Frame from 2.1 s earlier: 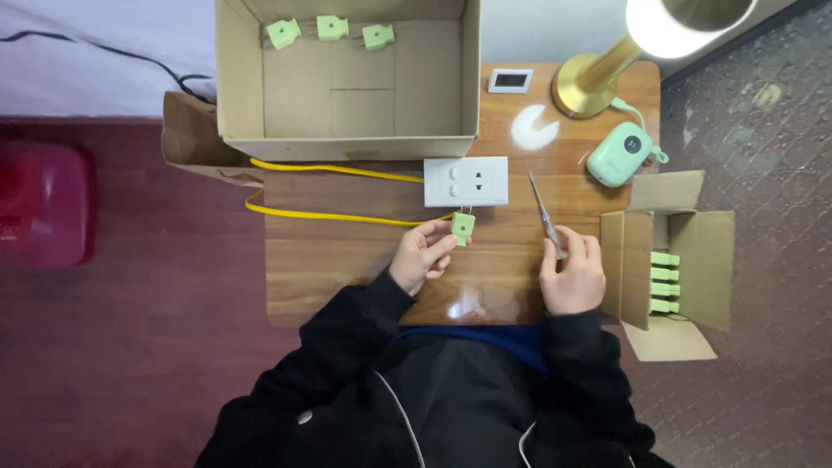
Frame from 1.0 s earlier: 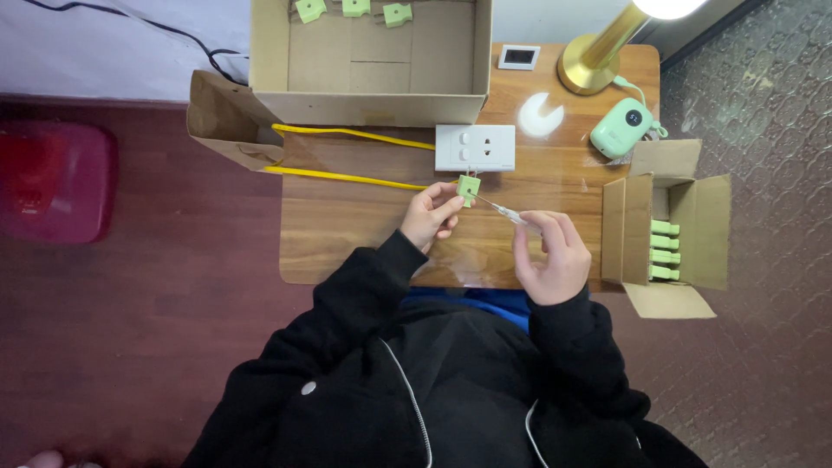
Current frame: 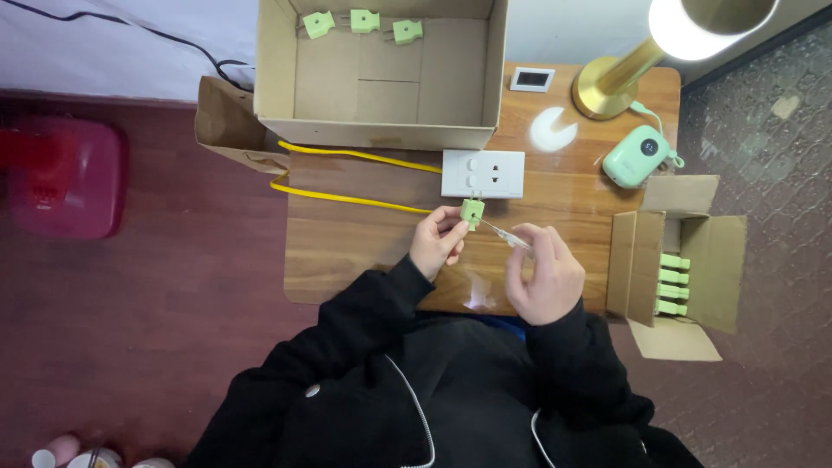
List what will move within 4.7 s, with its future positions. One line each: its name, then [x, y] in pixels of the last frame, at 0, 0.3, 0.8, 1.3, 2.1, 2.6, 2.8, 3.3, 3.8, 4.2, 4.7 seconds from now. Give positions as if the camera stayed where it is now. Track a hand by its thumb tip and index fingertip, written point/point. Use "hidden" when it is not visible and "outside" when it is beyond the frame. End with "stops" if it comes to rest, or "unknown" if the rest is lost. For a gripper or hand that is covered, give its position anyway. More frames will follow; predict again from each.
right hand: [517, 247]/[512, 230] [525, 239]/[514, 220] [524, 236]/[514, 222] [519, 247]/[519, 242] [521, 241]/[524, 239] [511, 235]/[524, 239] [519, 243]/[524, 236] [518, 236]/[531, 254] [522, 243]/[524, 242] [523, 236]/[536, 252] [522, 241]/[527, 240]

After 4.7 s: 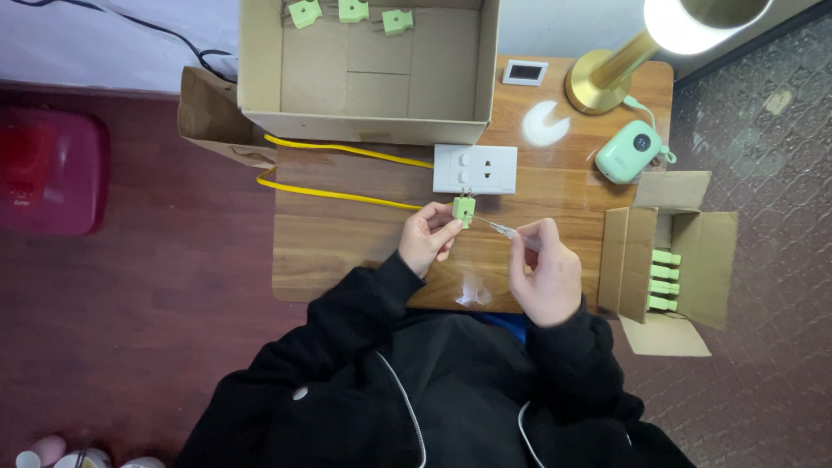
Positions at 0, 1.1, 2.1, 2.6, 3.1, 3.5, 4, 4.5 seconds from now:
light green plug: [463, 209] [463, 209] [462, 206] [462, 206] [466, 207] [498, 220] [672, 179] [686, 178]
clear-handled screwdriver: [503, 230] [501, 231] [560, 217] [549, 217] [541, 214] [447, 119] stops
left hand: [462, 222]/[460, 212] [464, 222]/[459, 213] [462, 218]/[458, 207] [462, 217]/[458, 206] [463, 216]/[460, 207] [492, 232]/[490, 211] [641, 192]/[629, 171] [617, 111]/[618, 118]
right hand: [513, 238]/[517, 237] [509, 242]/[517, 239] [569, 227]/[581, 227] [548, 229]/[560, 221] [541, 233]/[551, 221] [552, 212]/[563, 214] [543, 189]/[552, 177] [578, 204]/[588, 194]

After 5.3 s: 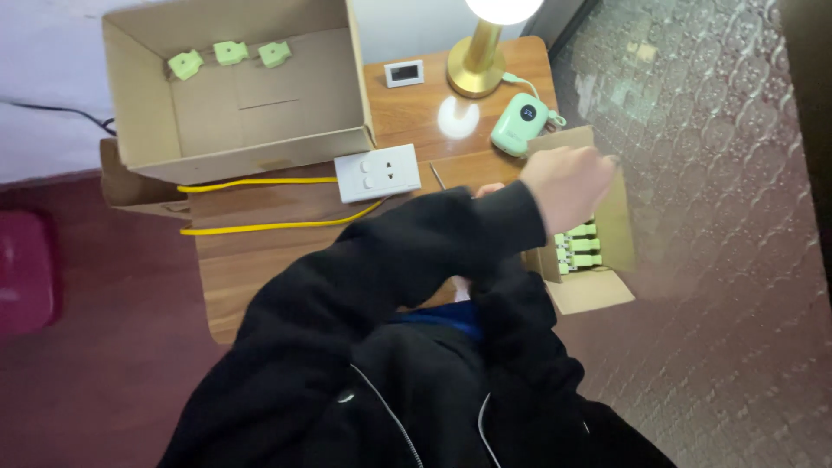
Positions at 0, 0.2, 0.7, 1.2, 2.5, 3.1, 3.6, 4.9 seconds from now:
clear-handled screwdriver: [438, 179] [438, 179] [438, 179] [438, 179] [438, 179] [438, 179] [438, 179] [531, 257]
light green plug: [273, 53] [273, 53] [273, 53] [273, 53] [446, 282] [450, 289] [455, 298] [462, 280]
left hand: [592, 183]/[592, 183] [529, 209]/[519, 199] [405, 231]/[410, 220] [393, 103]/[388, 102] [452, 288]/[438, 280] [473, 319]/[478, 307] outside [463, 296]/[456, 271]
right hand: [498, 204]/[504, 193] [502, 198]/[508, 188] [544, 218]/[550, 214] [552, 259]/[556, 253] [541, 265]/[544, 260] [547, 262]/[549, 258] [550, 261]/[552, 258] [533, 269]/[548, 275]

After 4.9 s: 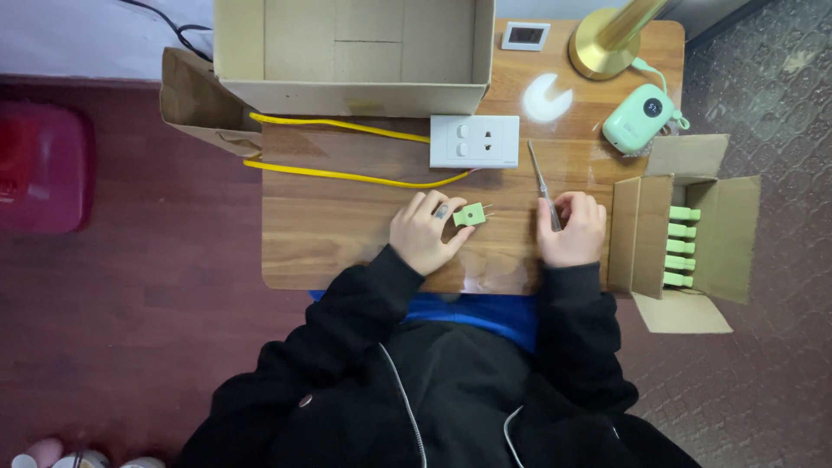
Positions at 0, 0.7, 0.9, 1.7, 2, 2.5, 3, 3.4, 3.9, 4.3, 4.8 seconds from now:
clear-handled screwdriver: [543, 187] [527, 212] [510, 210] [492, 200] [482, 213] [487, 208] [491, 207] [490, 212] [494, 210] stops
right hand: [544, 202]/[560, 206] [527, 209]/[546, 209] [502, 205]/[518, 204] [478, 197]/[490, 196] [479, 208]/[469, 211] [475, 213]/[483, 203] [480, 211]/[489, 202] [474, 219]/[493, 204] [476, 219]/[494, 198] [503, 201]/[481, 181] [488, 207]/[492, 197]

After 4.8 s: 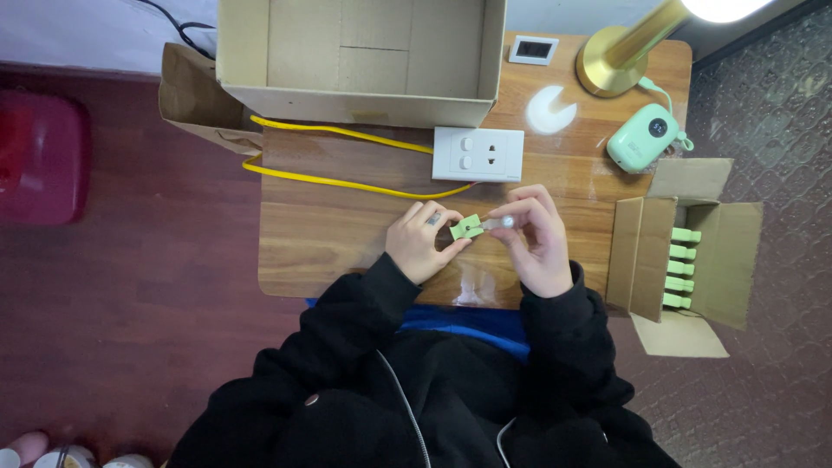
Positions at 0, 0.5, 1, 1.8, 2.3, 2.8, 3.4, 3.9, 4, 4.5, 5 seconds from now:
clear-handled screwdriver: [493, 224] [495, 229] [489, 225] [493, 234] [488, 230] [489, 222] [488, 224] [560, 228] [572, 219] [559, 202] [560, 195]
right hand: [490, 224]/[495, 214] [477, 237]/[499, 213] [482, 232]/[488, 208] [469, 245]/[496, 224] [478, 238]/[489, 212] [499, 220]/[484, 204] [486, 224]/[487, 208] [566, 234]/[583, 224] [578, 231]/[595, 227] [561, 228]/[571, 219] [513, 237]/[513, 220]

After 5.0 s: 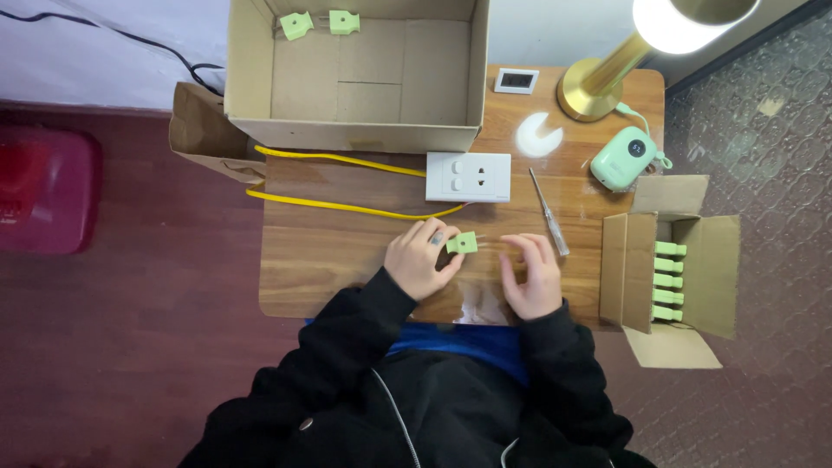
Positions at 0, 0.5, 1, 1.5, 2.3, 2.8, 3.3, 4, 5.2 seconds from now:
light green plug cover: hidden hidden [473, 237] [472, 232] [494, 224] [499, 217] stops
small metal plug prong: hidden hidden hidden [474, 248] [475, 248] [475, 248] [474, 249] [490, 232] [490, 233]
right hand: [504, 254]/[503, 238] [466, 263]/[467, 238] [475, 253]/[483, 230] [483, 238]/[479, 227] [502, 230]/[496, 220] [501, 229]/[496, 220] [477, 246]/[477, 246] [497, 236]/[499, 239] [476, 257]/[478, 255]

